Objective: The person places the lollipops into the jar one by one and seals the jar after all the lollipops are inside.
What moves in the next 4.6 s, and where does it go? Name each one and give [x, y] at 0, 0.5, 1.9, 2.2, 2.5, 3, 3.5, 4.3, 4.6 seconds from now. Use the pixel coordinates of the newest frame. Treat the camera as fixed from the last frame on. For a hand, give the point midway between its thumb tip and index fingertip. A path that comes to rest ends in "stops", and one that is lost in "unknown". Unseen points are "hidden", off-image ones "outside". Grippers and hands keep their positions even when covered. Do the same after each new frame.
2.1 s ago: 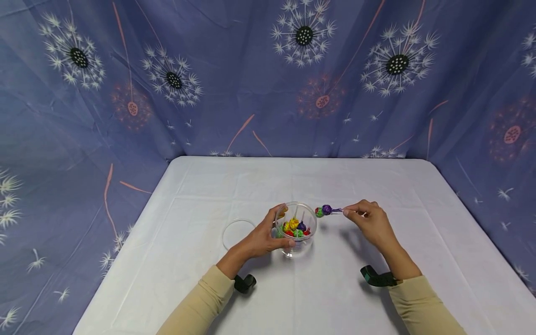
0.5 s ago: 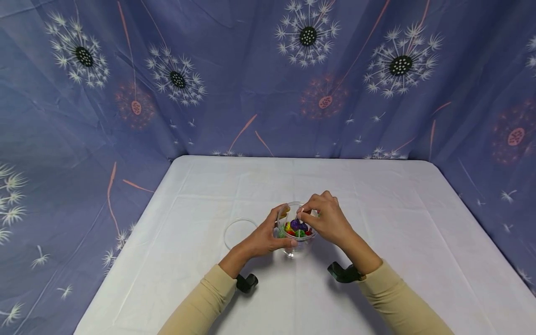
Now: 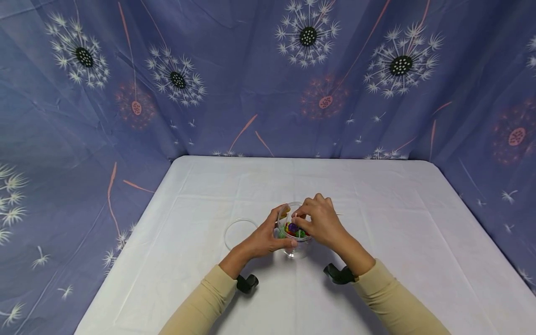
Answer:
green lollipop: [324, 212] [324, 212] [324, 212] [324, 212] [325, 213] [326, 213] [328, 209] [324, 197] [315, 200]
right hand: [298, 220] [305, 211] [341, 204] [339, 210] [339, 214] [340, 216] [343, 213] [340, 196] [331, 196]

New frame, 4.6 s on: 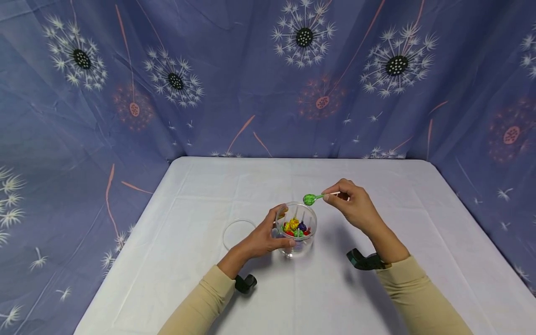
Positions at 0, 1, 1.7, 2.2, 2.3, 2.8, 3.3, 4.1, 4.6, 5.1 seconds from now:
green lollipop: [312, 199] [289, 219] [287, 226] stops
right hand: [328, 196] [298, 213] [297, 215] [317, 204] [321, 206] [319, 222] [308, 224] stops

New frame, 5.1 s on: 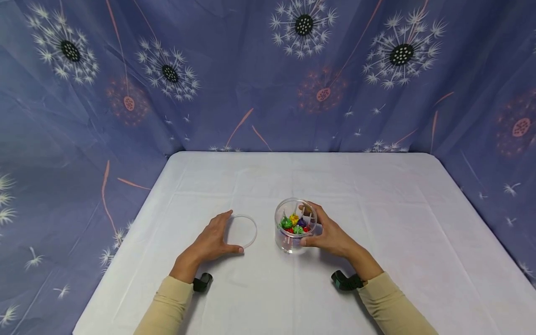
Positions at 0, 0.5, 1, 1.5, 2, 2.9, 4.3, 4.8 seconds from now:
clear round jar lid: [240, 231] [240, 231] [245, 230] [254, 222] [255, 215] [264, 208] [297, 215] [296, 215]
left hand: [241, 231] [241, 234] [245, 228] [255, 223] [256, 216] [273, 206] [302, 212] [294, 219]

